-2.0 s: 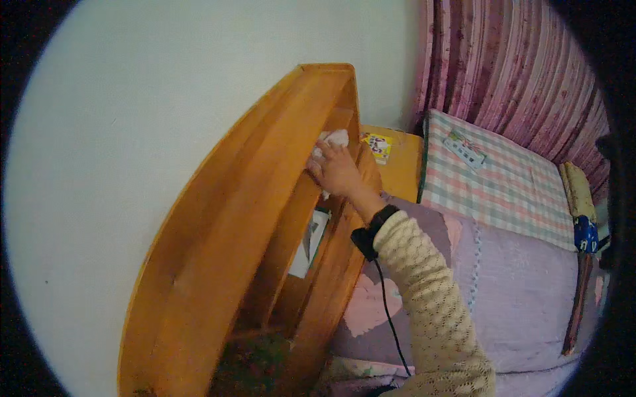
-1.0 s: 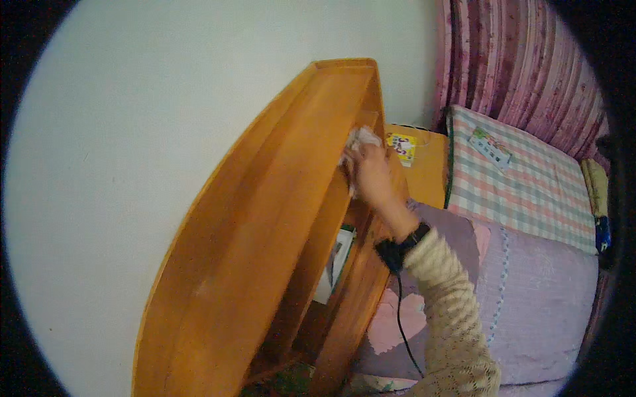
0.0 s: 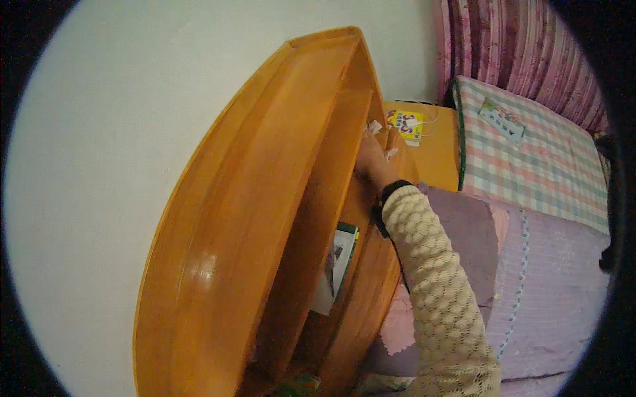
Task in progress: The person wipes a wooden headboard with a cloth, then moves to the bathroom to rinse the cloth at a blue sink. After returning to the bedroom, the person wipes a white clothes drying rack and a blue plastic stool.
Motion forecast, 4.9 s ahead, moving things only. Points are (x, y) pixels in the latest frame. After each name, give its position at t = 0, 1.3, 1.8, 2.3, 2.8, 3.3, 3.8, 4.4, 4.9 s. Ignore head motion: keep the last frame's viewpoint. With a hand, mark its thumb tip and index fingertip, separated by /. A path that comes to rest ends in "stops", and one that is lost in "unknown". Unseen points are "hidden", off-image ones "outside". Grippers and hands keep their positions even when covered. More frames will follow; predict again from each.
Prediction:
white cleaning cloth: (376, 132) (389, 284) (293, 308) (285, 296) (284, 331) (324, 316) (328, 291) (321, 331) (331, 332)
right hand: (346, 149)/(342, 137) (395, 285)/(392, 274) (302, 343)/(292, 332) (272, 329)/(267, 314) (263, 353)/(255, 341) (330, 327)/(335, 315) (332, 305)/(328, 296) (310, 344)/(304, 336) (310, 346)/(312, 334)

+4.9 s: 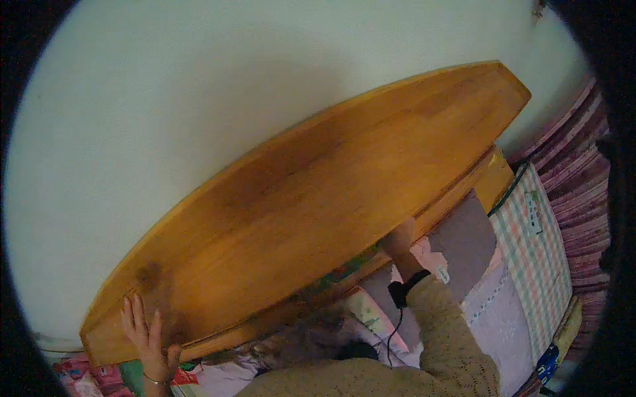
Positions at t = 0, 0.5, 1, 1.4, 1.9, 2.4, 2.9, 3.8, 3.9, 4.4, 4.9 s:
white cleaning cloth: (387, 224) (390, 231) (394, 237) (400, 215) (326, 312) (281, 287) (272, 290) (280, 296) (286, 292) (237, 292) (261, 301)
left hand: (176, 339)/(158, 309) (173, 358)/(169, 330) (153, 351)/(148, 324) (162, 347)/(138, 320) (166, 347)/(144, 322) (172, 349)/(151, 329) (139, 363)/(114, 348) (128, 360)/(108, 342) (128, 358)/(108, 346) (125, 353)/(102, 339) (128, 356)/(104, 337)
right hand: (378, 220)/(382, 213) (400, 243)/(404, 235) (395, 220)/(399, 213) (395, 219)/(398, 210) (327, 319)/(326, 308) (276, 299)/(267, 289) (267, 298)/(268, 288) (269, 299)/(268, 291) (273, 291)/(276, 281) (238, 297)/(244, 283) (259, 302)/(260, 297)

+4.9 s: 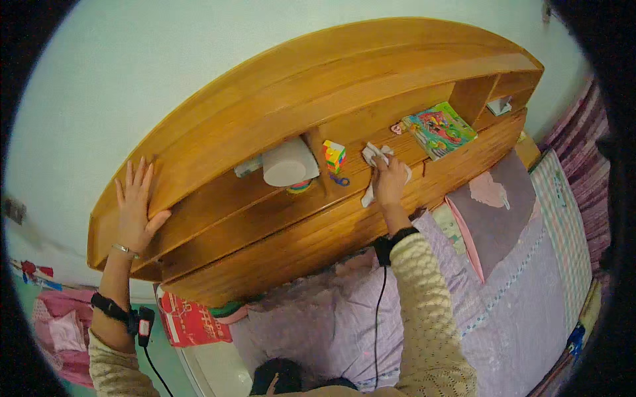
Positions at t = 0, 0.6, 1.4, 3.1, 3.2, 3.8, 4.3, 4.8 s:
white cleaning cloth: (380, 163) (368, 169) (352, 159) (265, 264) (270, 277) (238, 245) (259, 237) (253, 255)
Rubik's cube: (334, 155) (345, 145) (380, 132) stops
small blue looped toy: (340, 180) (349, 163) (394, 144) (394, 144) (394, 144) (394, 144) hidden hidden
right hand: (378, 164)/(379, 159) (370, 173)/(366, 160) (342, 158)/(341, 151) (284, 256)/(279, 244) (277, 263)/(271, 252) (233, 255)/(226, 242) (263, 241)/(262, 228) (244, 251)/(249, 241)

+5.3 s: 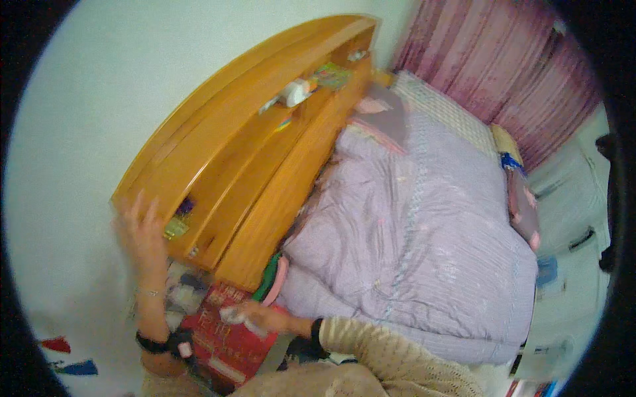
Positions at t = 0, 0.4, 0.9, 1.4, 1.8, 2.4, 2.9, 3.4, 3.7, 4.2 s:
white cleaning cloth: (237, 317) (394, 340) outside outside outside (490, 385) (489, 371) (493, 370) (498, 375) (444, 357)
left hand: (155, 219)/(152, 200) (186, 225)/(157, 196) (387, 355)/(403, 332) (436, 348)/(445, 330) (449, 346)/(454, 331) (487, 378)/(482, 378) (502, 342)/(497, 343) outside/(488, 393) (487, 379)/(492, 368) (444, 367)/(441, 348)
right hand: (246, 316)/(236, 309) (408, 337)/(393, 330) outside outside outside (501, 387)/(500, 376) (496, 386)/(493, 375) (498, 376)/(491, 367) (503, 378)/(500, 367) (454, 356)/(457, 338)

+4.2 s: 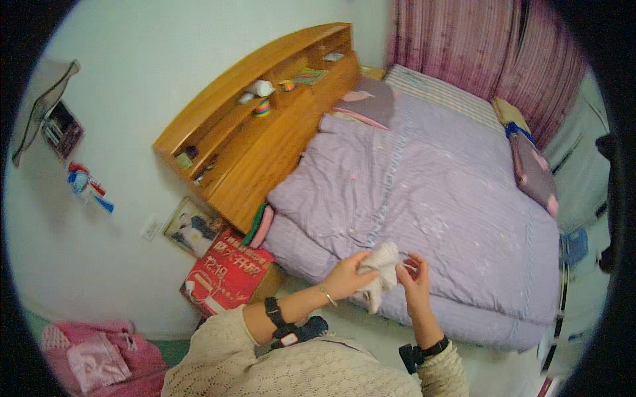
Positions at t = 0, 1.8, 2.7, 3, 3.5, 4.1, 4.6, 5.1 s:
white cleaning cloth: (379, 271) (282, 129) (240, 165) (241, 172) (238, 172) (245, 210) (252, 192) (214, 206)
left hand: (372, 276)/(371, 258) (173, 170)/(165, 162) (167, 176)/(164, 164) (173, 169)/(169, 156) (173, 206)/(167, 187) (218, 185)/(209, 179) (223, 204)/(214, 196) (203, 256)/(197, 249)
right hand: (392, 272)/(401, 256) (284, 136)/(284, 128) (243, 169)/(242, 161) (242, 182)/(239, 171) (238, 184)/(233, 174) (244, 209)/(239, 205) (252, 193)/(249, 185) (219, 212)/(216, 207)

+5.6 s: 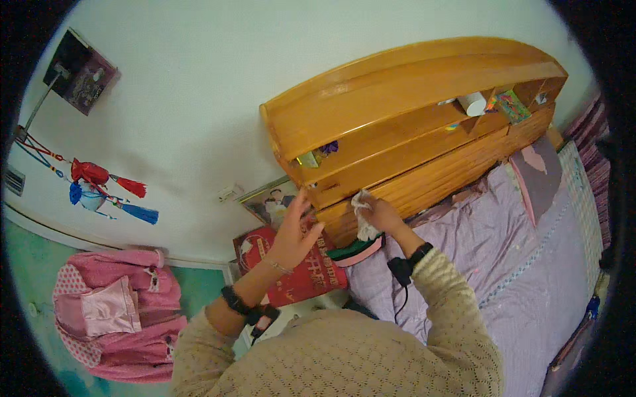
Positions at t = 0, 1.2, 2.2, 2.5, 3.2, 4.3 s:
white cleaning cloth: (364, 215) (406, 235) hidden hidden hidden (324, 149)
small yellow-green card: (308, 159) hidden (302, 214) (298, 199) (249, 193) (266, 190)
left hand: (322, 227)/(301, 191) (386, 123)/(362, 118) (285, 234)/(291, 217) (283, 196)/(285, 183) (285, 190)/(290, 176) (264, 209)/(267, 194)
right hand: (362, 210)/(361, 199) (408, 234)/(407, 221) (331, 146)/(336, 138) (296, 144)/(300, 132) (303, 146)/(304, 138) (330, 159)/(333, 143)

